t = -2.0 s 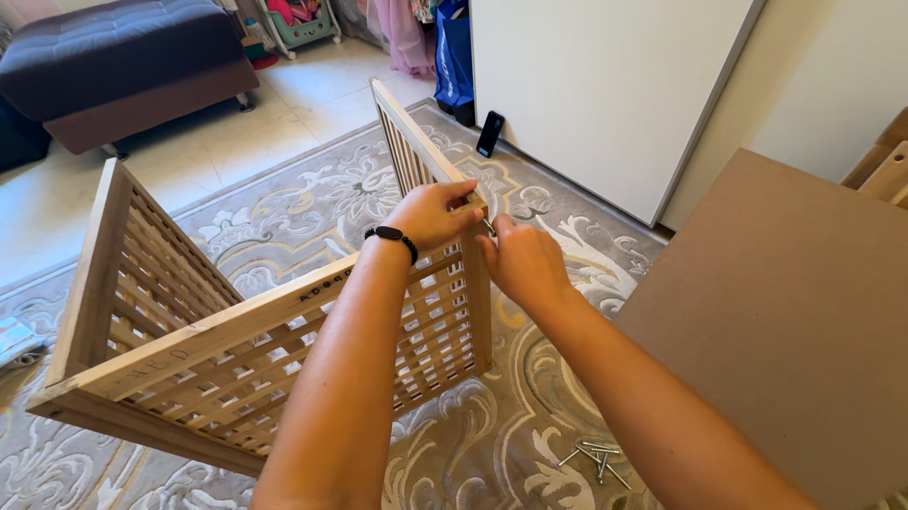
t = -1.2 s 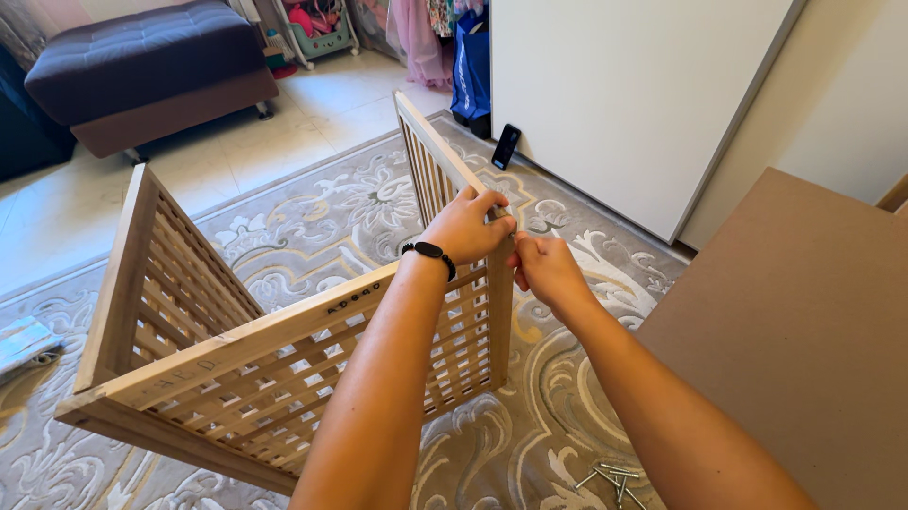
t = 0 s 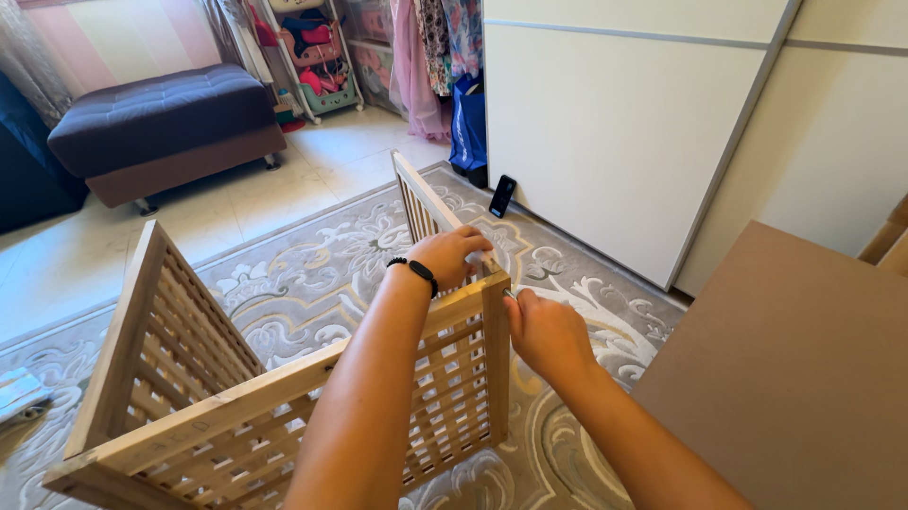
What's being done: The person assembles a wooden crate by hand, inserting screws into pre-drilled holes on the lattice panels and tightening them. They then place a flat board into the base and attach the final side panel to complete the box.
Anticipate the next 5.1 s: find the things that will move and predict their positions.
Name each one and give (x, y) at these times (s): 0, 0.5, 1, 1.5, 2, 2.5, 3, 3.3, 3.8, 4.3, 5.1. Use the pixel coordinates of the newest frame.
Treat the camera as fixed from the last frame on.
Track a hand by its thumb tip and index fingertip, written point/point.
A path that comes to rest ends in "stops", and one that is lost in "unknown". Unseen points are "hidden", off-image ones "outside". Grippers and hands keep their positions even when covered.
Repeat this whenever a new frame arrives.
left hand: (470, 267)/(489, 249) (467, 263)/(488, 256) (475, 264)/(493, 258) (483, 303)/(497, 260) (483, 304)/(494, 266) (491, 289)/(495, 267) (492, 288)/(494, 268) (495, 287)/(498, 267) (495, 289)/(500, 267) (496, 289)/(502, 266) (496, 288)/(504, 258)
right hand: (509, 302)/(527, 316) (511, 290)/(517, 313) (509, 304)/(524, 329) (526, 328)/(526, 335) (505, 310)/(517, 320) (503, 300)/(504, 320) (503, 310)/(519, 309) (513, 297)/(515, 313) (512, 297)/(510, 318) (504, 300)/(520, 317) (508, 292)/(519, 311)

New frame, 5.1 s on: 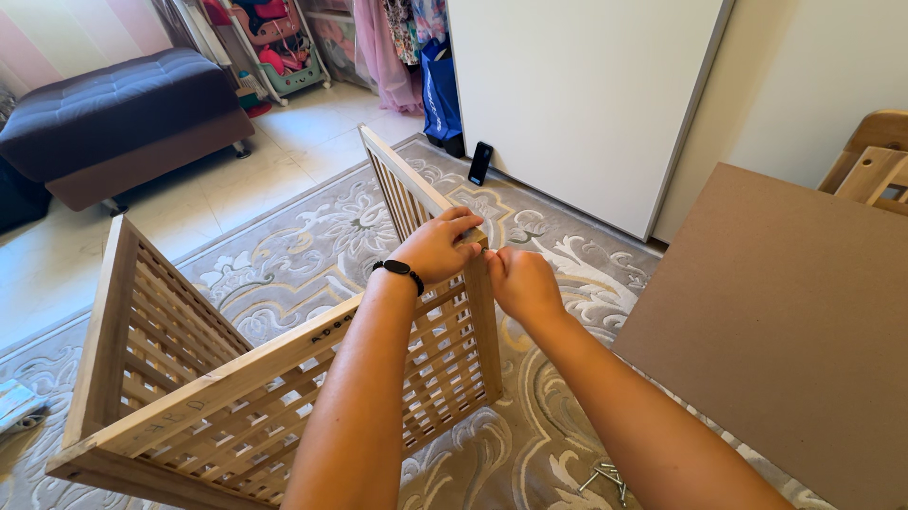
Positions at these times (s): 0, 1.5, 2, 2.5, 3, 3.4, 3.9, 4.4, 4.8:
right hand: (487, 251)/(499, 269) (490, 269)/(503, 270) (489, 261)/(504, 266) (491, 254)/(502, 272) (491, 247)/(493, 278) (485, 249)/(492, 275) (485, 251)/(506, 278) (481, 255)/(499, 265) (558, 352)/(557, 342)

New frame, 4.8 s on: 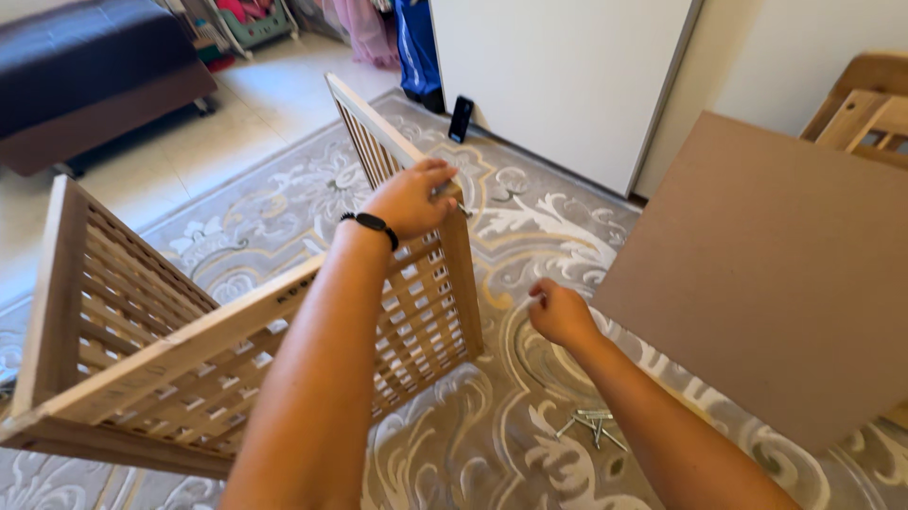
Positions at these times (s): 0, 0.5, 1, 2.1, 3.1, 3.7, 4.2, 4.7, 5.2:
wooden lattice side panel: (377, 153) (377, 153) (377, 153) (377, 153) (377, 153) (380, 208) (380, 221) (387, 229) (392, 227)
left hand: (449, 202)/(453, 169) (434, 210)/(434, 168) (459, 201)/(451, 178) (488, 200)/(462, 177) (508, 247)/(521, 228) (476, 325)/(465, 322) (469, 330)/(452, 321) (473, 322)/(464, 317) (480, 320)/(468, 314)
right hand: (536, 305)/(534, 296) (633, 435)/(630, 430) (593, 419)/(585, 410) (489, 357)/(489, 354) (479, 352)/(480, 347) (473, 358)/(468, 355) (474, 362)/(471, 358) (476, 357)/(472, 350) (477, 349)/(478, 350)

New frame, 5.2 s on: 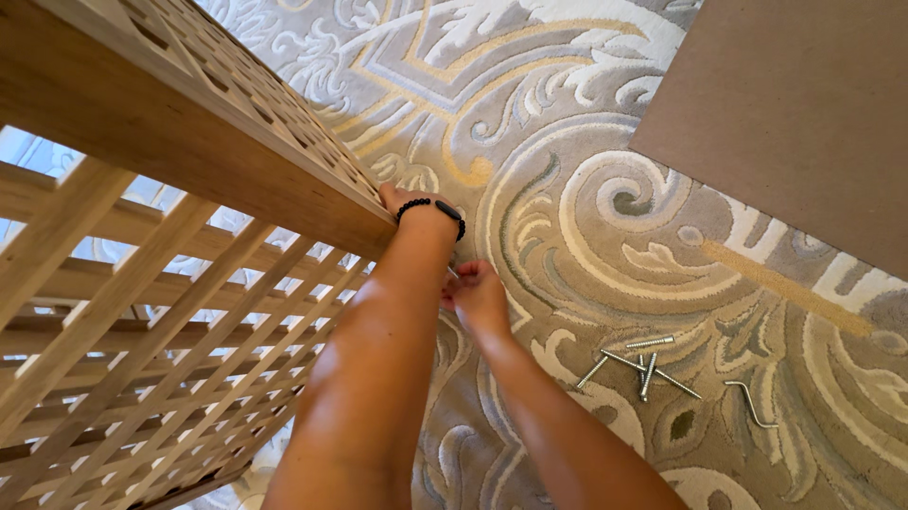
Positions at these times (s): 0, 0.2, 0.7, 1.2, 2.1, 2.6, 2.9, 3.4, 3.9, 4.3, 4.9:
wooden lattice side panel: (263, 96) (261, 92) (263, 94) (267, 89) (269, 86) (271, 89) (274, 88) (273, 89) (273, 89) (276, 92) (281, 95)
right hand: (451, 271)/(454, 269) (458, 280)/(460, 282) (456, 281)/(461, 278) (458, 278)/(462, 283) (459, 268)/(457, 282) (458, 271)/(449, 288) (460, 272)/(454, 278) (460, 268)/(449, 281) (456, 279)/(451, 289) (455, 268)/(452, 274) (456, 272)/(448, 290)

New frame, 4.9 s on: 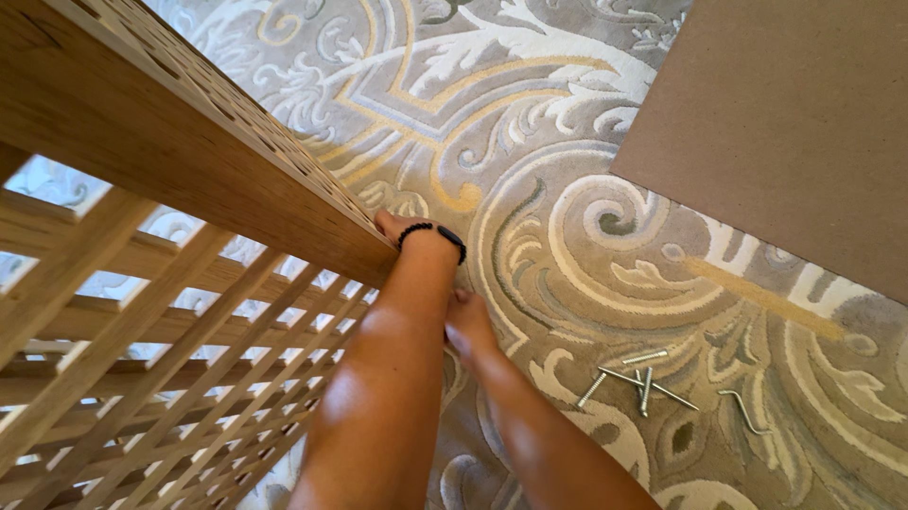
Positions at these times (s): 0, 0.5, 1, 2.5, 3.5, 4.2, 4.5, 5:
wooden lattice side panel: (255, 120) (151, 78) outside stops
left hand: (438, 251)/(422, 247) (459, 253)/(444, 243) (233, 412)/(243, 355) unknown
right hand: (440, 293)/(432, 311) (594, 331)/(583, 316) (612, 372)/(601, 351) unknown

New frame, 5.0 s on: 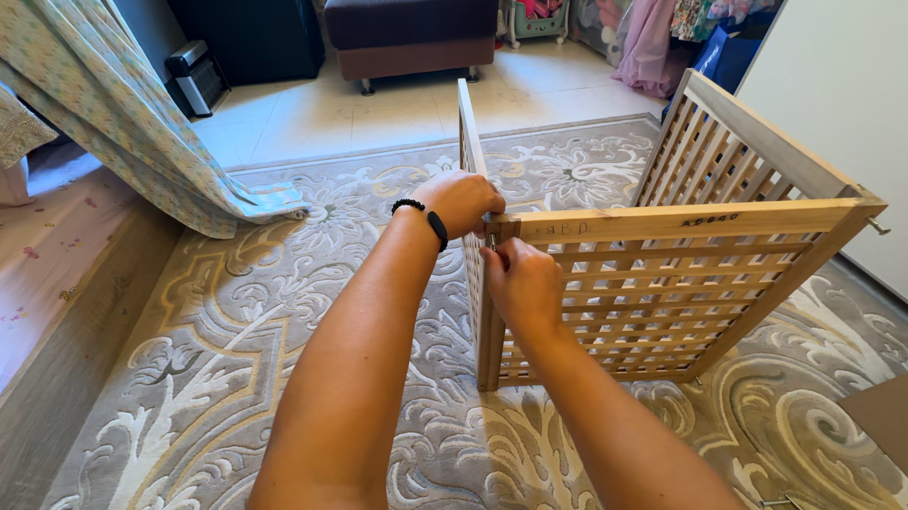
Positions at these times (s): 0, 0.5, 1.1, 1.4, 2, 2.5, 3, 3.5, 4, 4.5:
right hand: (484, 249)/(499, 255) (480, 237)/(496, 262) (472, 251)/(499, 256) (477, 236)/(498, 267) (477, 237)/(492, 249) (478, 231)/(493, 253) (480, 233)/(496, 254) (480, 238)/(493, 251) (481, 225)/(482, 258) (482, 230)/(495, 256)

